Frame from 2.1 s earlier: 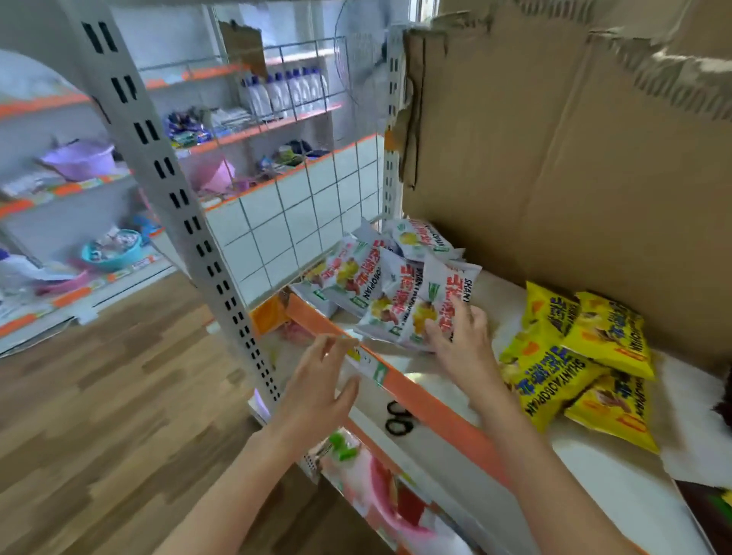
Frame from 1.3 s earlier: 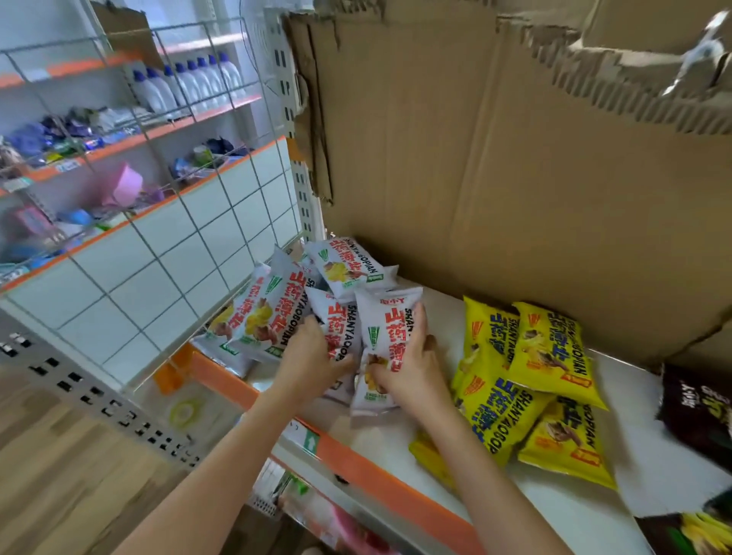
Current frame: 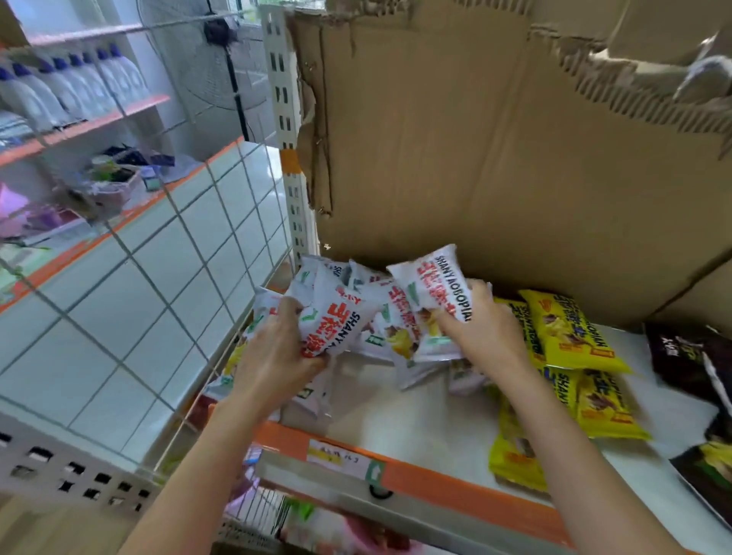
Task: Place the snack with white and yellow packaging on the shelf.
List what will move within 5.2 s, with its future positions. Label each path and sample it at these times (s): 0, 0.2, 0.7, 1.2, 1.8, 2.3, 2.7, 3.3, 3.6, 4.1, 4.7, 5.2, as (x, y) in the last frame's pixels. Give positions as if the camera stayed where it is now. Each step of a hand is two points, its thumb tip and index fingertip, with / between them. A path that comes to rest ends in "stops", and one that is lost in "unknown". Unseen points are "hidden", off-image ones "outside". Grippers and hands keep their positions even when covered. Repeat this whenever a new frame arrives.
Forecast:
white yam chip bag: (432, 401) (444, 411) stops
white yam chip bag: (435, 300) (477, 320) (487, 320) stops
white yam chip bag: (340, 320) (371, 324) (411, 420) (380, 406) (380, 406) (380, 406) (380, 406) (380, 406) (375, 406) (369, 409) (337, 386) (349, 378)
white yam chip bag: (246, 349) (246, 349) (246, 349) (277, 364) (278, 389) (278, 389) (278, 389) (278, 389) (274, 372) (277, 355) (264, 358) (264, 358)
white yam chip bag: hidden hidden (375, 308) (363, 303) (376, 293) (362, 312) (354, 305) (360, 296) stops
left hand: (328, 352)/(303, 310) (373, 345)/(344, 304) (428, 406)/(396, 351) (303, 363)/(285, 313) (328, 306)/(305, 272) (346, 321)/(332, 289) (354, 330)/(328, 267) (344, 337)/(322, 271) (313, 396)/(274, 330) (304, 365)/(277, 306) (360, 376)/(322, 323) (369, 379)/(337, 333)
right hand: (437, 307)/(460, 288) (473, 330)/(492, 315) (367, 319)/(364, 307) (349, 342)/(361, 298) (358, 330)/(361, 312) (389, 308)/(399, 293) (349, 309)/(356, 265) (328, 326)/(339, 279) (361, 346)/(382, 325) (373, 325)/(375, 334) (314, 314)/(325, 312) (403, 291)/(401, 286)

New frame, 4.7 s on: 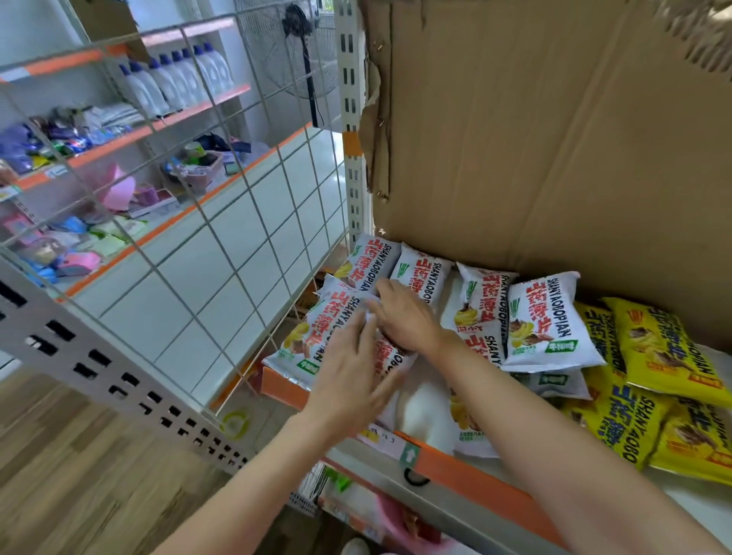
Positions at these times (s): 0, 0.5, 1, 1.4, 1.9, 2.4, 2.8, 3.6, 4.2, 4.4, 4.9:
white yam chip bag: (557, 382) (557, 382) (557, 382) (557, 382) (557, 382) (557, 382) (557, 382) (557, 382) (530, 344) (545, 306) (524, 317)
white yam chip bag: (476, 395) (476, 395) (476, 395) (476, 395) (496, 388) (471, 383) (467, 386) (508, 428) stops
white yam chip bag: (548, 323) (548, 323) (548, 323) (548, 323) (548, 323) (548, 323) (548, 323) (549, 323) (473, 352) stops
left hand: (406, 360)/(374, 304) (415, 363)/(387, 316) (472, 275)/(453, 282) (459, 256)/(444, 245) (472, 315)/(472, 278) (415, 350)/(413, 327) (445, 430)/(423, 337) (523, 356)/(472, 302) (474, 356)/(464, 343) stops
right hand: (367, 295)/(378, 295) (459, 282)/(457, 277) (469, 322)/(471, 308) (452, 320)/(459, 293) (451, 357)/(471, 318) (434, 369)/(443, 328) (424, 358)/(433, 329) (549, 329)/(566, 297) (513, 340)/(531, 293) (528, 298)/(554, 257) (520, 305)/(518, 297)

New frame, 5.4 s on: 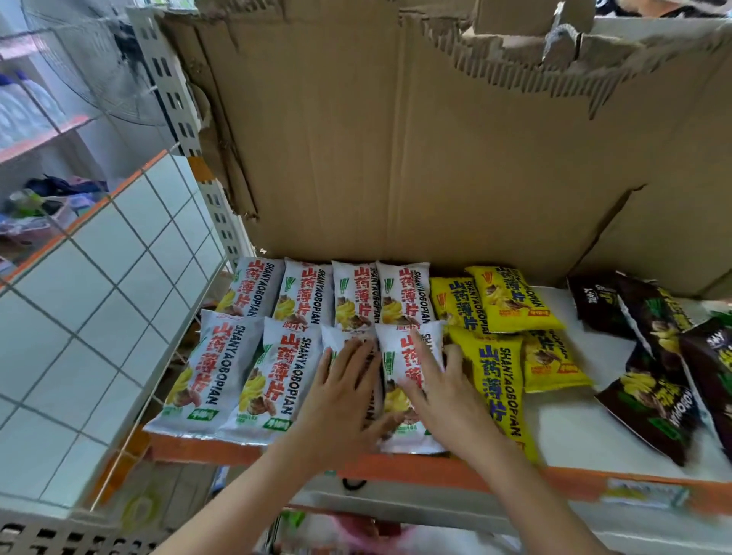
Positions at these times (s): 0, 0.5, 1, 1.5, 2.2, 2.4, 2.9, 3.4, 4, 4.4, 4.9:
white yam chip bag: (412, 387) (417, 403) (430, 387) (430, 387) (430, 387) (430, 387) (430, 387) (430, 387) (413, 387) (423, 388) (406, 389)
yellow yam chip bag: (511, 299) (511, 299) (510, 297) (547, 294) (622, 321) (643, 325) (643, 325) (643, 325) (643, 325) (643, 325) (603, 327)
yellow yam chip bag: (498, 389) (498, 389) (498, 389) (498, 389) (499, 404) (497, 404) (497, 404) (497, 404) (492, 403) (488, 397) (495, 400)
yellow yam chip bag: (455, 303) (455, 303) (455, 303) (474, 298) (481, 296) (479, 297) (465, 301) stops
yellow yam chip bag: (551, 360) (551, 360) (551, 360) (551, 360) (551, 360) (530, 322) (528, 308) (510, 303) (526, 310) stops
left hand: (402, 405)/(373, 355) (424, 437)/(401, 331) (509, 361)/(471, 306) (485, 324)/(473, 287) (525, 378)/(498, 333) (499, 321)/(474, 297) (490, 319)/(458, 268) (493, 309)/(477, 275) (460, 397)/(446, 361) (479, 397)/(465, 335) (540, 441)/(509, 342)
right hand: (398, 375)/(415, 323) (412, 364)/(407, 335) (509, 293)/(534, 295) (535, 299)/(532, 302) (603, 325)/(601, 293) (531, 318)/(527, 306) (522, 302)/(524, 277) (497, 306)/(497, 276) (480, 400)/(504, 334) (493, 384)/(487, 354) (577, 332)/(585, 295)

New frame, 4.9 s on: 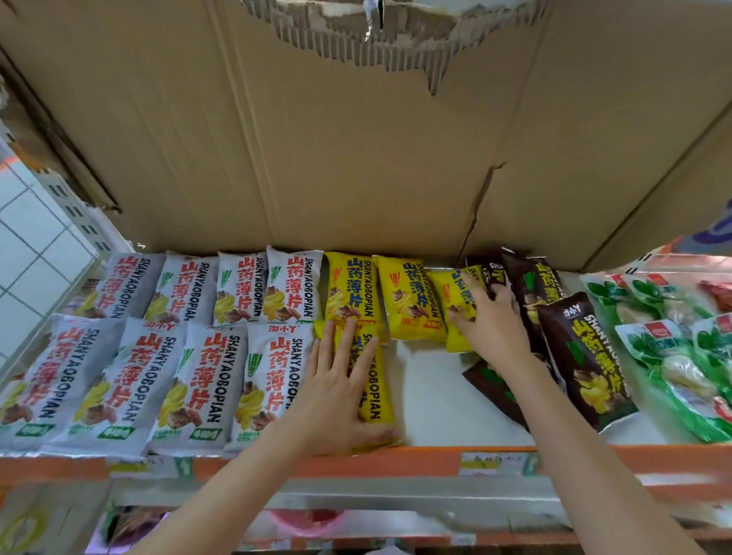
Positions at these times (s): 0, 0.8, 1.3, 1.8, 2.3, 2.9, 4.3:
yellow yam chip bag: (463, 307) (408, 386) (422, 388) stops
yellow yam chip bag: (357, 387) (343, 386) stops
brown yam chip bag: (492, 275) (492, 275) (492, 275) (492, 275) (496, 278) (495, 286) (470, 292)
brown yam chip bag: (533, 286) (533, 286) (533, 286) (533, 286) (530, 295) (579, 260) (538, 295)
brown yam chip bag: (499, 387) (499, 387) (499, 387) (586, 379) (651, 382) stops
brown yam chip bag: (587, 360) (587, 360) (587, 360) (607, 367) (676, 391) stops
left hand: (399, 423)/(375, 327) (418, 434)/(383, 318) (417, 442)/(395, 321) (534, 366)/(509, 317) (502, 302)/(487, 279) (453, 281)/(449, 261) (456, 291)/(447, 266)
right hand: (454, 312)/(464, 275) (398, 395)/(425, 341) (424, 375)/(433, 354) (550, 334)/(559, 296) (530, 300)/(549, 287) (575, 268)/(588, 259) (541, 283)/(558, 256)

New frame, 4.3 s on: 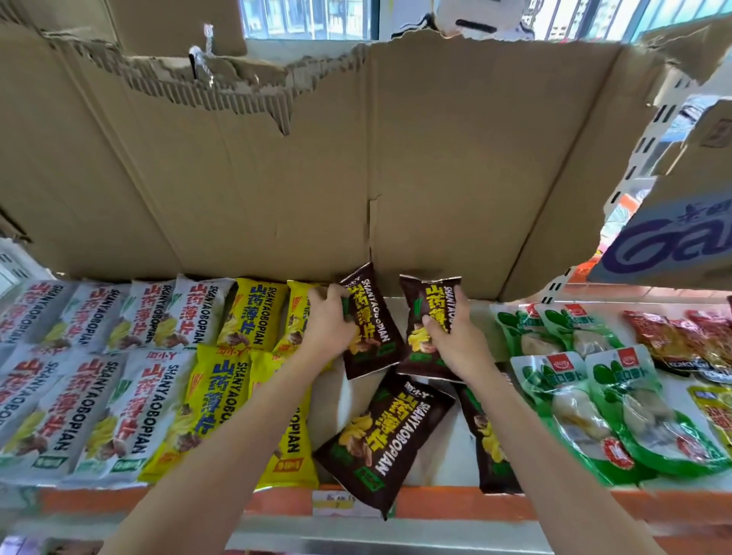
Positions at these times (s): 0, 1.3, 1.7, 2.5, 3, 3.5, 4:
brown yam chip bag: (366, 320) (382, 331) (376, 320) stops
brown yam chip bag: (384, 441) (384, 441) (396, 434) (358, 390) (366, 393) (381, 411) (359, 416)
brown yam chip bag: (489, 441) (489, 441) (504, 435) (445, 421) (438, 411) (435, 412) (456, 422)
left hand: (349, 319)/(344, 294) (404, 339)/(388, 298) (405, 399)/(377, 354) (384, 398)/(356, 344) (395, 419)/(379, 358) (408, 423)/(375, 382) (476, 383)/(462, 361)
right hand: (425, 313)/(450, 285) (412, 333)/(417, 300) (464, 359)/(477, 342) (440, 399)/(463, 356) (431, 396)/(445, 357) (423, 433)/(427, 388) (486, 389)/(472, 368)

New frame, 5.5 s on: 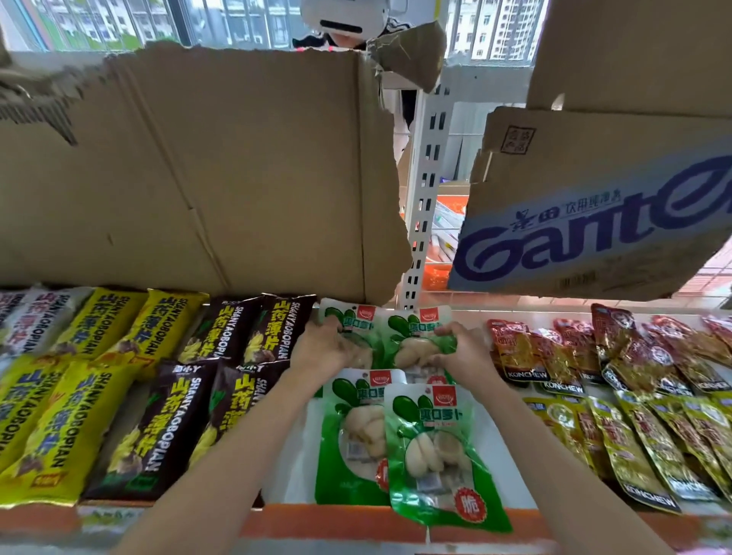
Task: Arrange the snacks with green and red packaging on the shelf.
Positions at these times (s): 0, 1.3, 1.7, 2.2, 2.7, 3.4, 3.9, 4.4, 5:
green pickled radish pouch: (357, 435) (335, 433) (337, 433) (339, 429) (337, 441) stops
green pickled radish pouch: (440, 454) (426, 445) (428, 436) (416, 440) (444, 446) stops
small red Konchew packet: (515, 350) (515, 350) (515, 350) (515, 350) (515, 350) (505, 357) (483, 352) (484, 349) (484, 346)
small red Konchew packet: (555, 359) (555, 359) (555, 359) (555, 359) (547, 347) (538, 353) (508, 351) (510, 351) (515, 349)
left hand: (350, 345)/(340, 329) (299, 451)/(320, 407) (372, 447)/(375, 402) (372, 468)/(378, 412) (491, 388)/(493, 362) (515, 399)/(491, 386) (509, 378)/(491, 341) (513, 380)/(492, 339) (510, 372)/(489, 338)
right hand: (430, 356)/(435, 330) (424, 443)/(434, 404) (425, 432)/(440, 407) (399, 447)/(420, 395) (547, 387)/(535, 367) (549, 378)/(548, 352) (531, 374)/(520, 350) (518, 380)/(516, 339) (541, 368)/(534, 362)

